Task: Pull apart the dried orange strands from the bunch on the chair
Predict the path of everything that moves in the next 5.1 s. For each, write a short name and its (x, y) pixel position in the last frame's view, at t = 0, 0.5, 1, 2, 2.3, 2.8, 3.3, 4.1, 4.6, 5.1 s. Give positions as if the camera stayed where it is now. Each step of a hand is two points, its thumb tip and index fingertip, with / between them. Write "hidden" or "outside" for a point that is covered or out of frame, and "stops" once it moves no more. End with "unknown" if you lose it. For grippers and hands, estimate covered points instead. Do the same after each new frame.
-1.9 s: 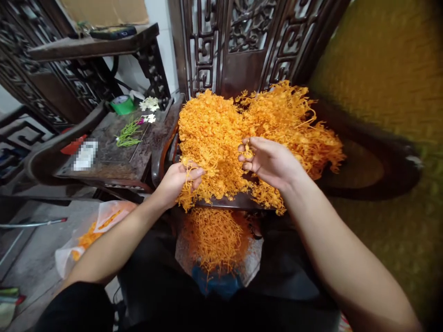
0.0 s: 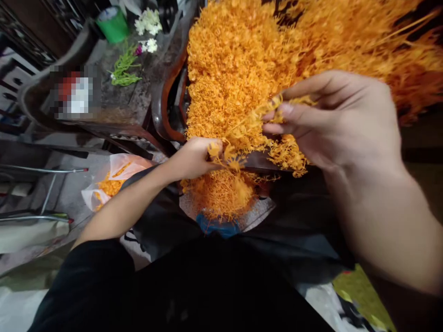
dried orange flower sprig: (242, 136) (242, 169) (228, 139) (203, 186) (208, 194) (225, 156) (214, 169) (226, 158) (212, 205) (227, 229)
left hand: (222, 161)/(215, 158) (223, 173)/(221, 167) (235, 159)/(223, 155) (221, 126)/(198, 161) (235, 140)/(206, 172) (242, 155)/(216, 179) (233, 135)/(208, 165) (253, 152)/(225, 181) (259, 182)/(228, 195) (269, 235)/(229, 232)
right hand: (275, 113)/(289, 100) (313, 79)/(301, 114) (249, 119)/(239, 117) (253, 107)/(238, 121) (263, 82)/(270, 104) (235, 136)/(235, 141) unknown

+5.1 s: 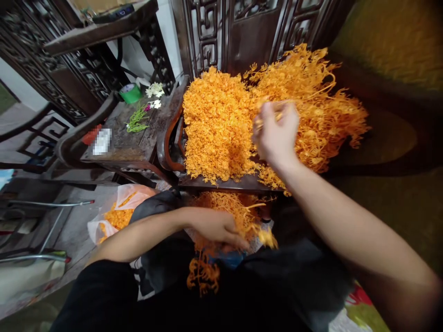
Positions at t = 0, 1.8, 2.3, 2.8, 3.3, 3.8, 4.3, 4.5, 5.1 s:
dried orange flower sprig: (221, 247) (233, 233) (233, 221) (193, 180) (202, 177) (200, 186) (199, 185) (201, 182) (199, 181)
left hand: (256, 250)/(224, 251) (225, 231)/(228, 232) (234, 225)/(228, 225) (200, 158)/(200, 172) (203, 153)/(193, 173) (198, 150)/(184, 170) (198, 151)/(187, 171) (199, 153)/(187, 170) (189, 148)/(183, 169)
right hand: (265, 103)/(249, 106) (223, 102)/(228, 108) (198, 130)/(196, 130) (216, 143)/(204, 143) (234, 146)/(233, 144) (262, 120)/(262, 118) (216, 178)/(207, 150) (211, 171)/(213, 166) (238, 130)/(234, 136)

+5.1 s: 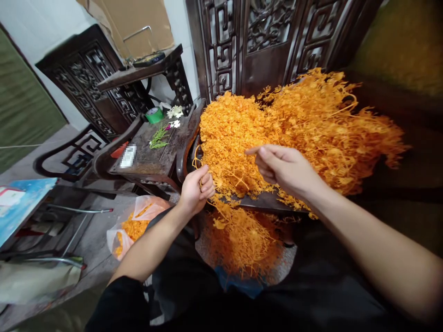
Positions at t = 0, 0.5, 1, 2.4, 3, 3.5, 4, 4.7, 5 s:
dried orange flower sprig: (217, 196) (220, 199) (186, 182) (202, 199) (194, 182) (189, 184) (212, 208) (224, 198) (210, 176)
left hand: (208, 165)/(202, 184) (198, 161)/(192, 187) (170, 160)/(171, 184) (184, 153)/(185, 176) (167, 158)/(177, 183) (145, 153)/(152, 174) (219, 211)/(212, 199) (225, 184)/(231, 191) (220, 172)/(217, 174)
right hand: (256, 150)/(252, 155) (230, 178)/(237, 182) (208, 157)/(207, 152) (245, 169)/(243, 170) (205, 203)/(205, 191) (218, 184)/(220, 191) (252, 152)/(250, 156) (238, 186)/(227, 184) (241, 174)/(238, 165)

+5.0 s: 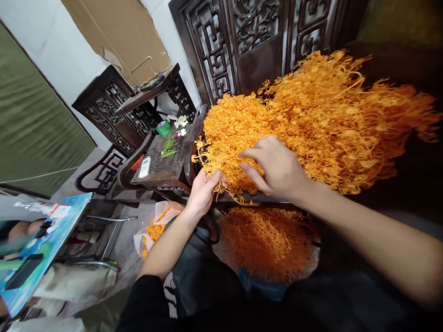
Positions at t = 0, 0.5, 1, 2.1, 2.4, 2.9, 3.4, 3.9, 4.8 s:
dried orange flower sprig: (213, 175) (209, 169) (204, 192) (213, 181) (220, 179) (210, 182) (203, 178) (208, 183) (217, 190)
left hand: (221, 171)/(220, 173) (214, 161)/(219, 169) (198, 155)/(197, 161) (231, 170)/(229, 176) (236, 170)/(233, 179) (229, 179)/(222, 183) (220, 173)/(215, 177) (222, 185)/(217, 187) (235, 193)/(229, 194)
right hand: (239, 170)/(236, 162) (216, 191)/(223, 193) (221, 212)/(232, 218) (239, 148)/(232, 156) (230, 146)/(236, 147) (263, 110)/(268, 123) (230, 151)/(229, 161) (247, 144)/(244, 144) (250, 139)/(255, 145)

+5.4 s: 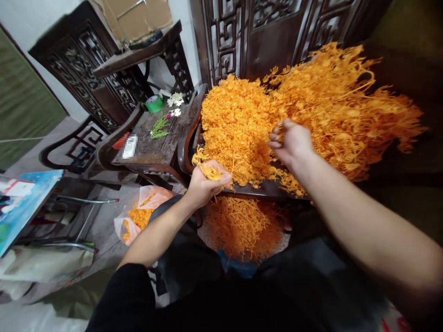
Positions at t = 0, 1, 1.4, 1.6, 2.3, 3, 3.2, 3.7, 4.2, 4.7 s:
dried orange flower sprig: (210, 172) (225, 178) (230, 181) (229, 181) (237, 174) (228, 164) (232, 164) (226, 164) (207, 168) (214, 168)
left hand: (234, 174)/(223, 178) (244, 184)/(234, 187) (243, 188)/(235, 187) (236, 197)/(231, 197) (233, 190)/(235, 190) (240, 181)/(238, 150) (239, 161)/(230, 156) (236, 158)/(225, 158) (220, 156)/(212, 157) (220, 153)/(213, 153)

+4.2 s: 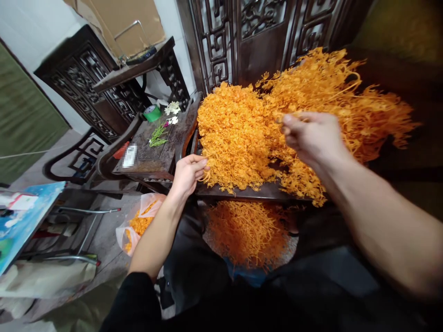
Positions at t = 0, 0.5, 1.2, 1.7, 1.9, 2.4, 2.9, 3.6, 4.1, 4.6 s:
dried orange flower sprig: (204, 172) (211, 172) (200, 163) (167, 161) (169, 172) (253, 232) (276, 216) (272, 220) (266, 223) hidden
dried orange flower sprig: hidden hidden hidden hidden hidden hidden hidden (346, 84) (312, 96) (259, 115)
left hand: (216, 160)/(209, 161) (216, 157)/(210, 158) (203, 153)/(198, 156) (164, 158)/(161, 162) (171, 176)/(172, 173) (243, 234)/(253, 244) (264, 227)/(264, 226) (259, 218)/(263, 219) (251, 228)/(252, 229) (208, 152)/(210, 145)
right hand: (270, 124)/(278, 136) (231, 144)/(241, 148) (199, 158)/(212, 161) unknown

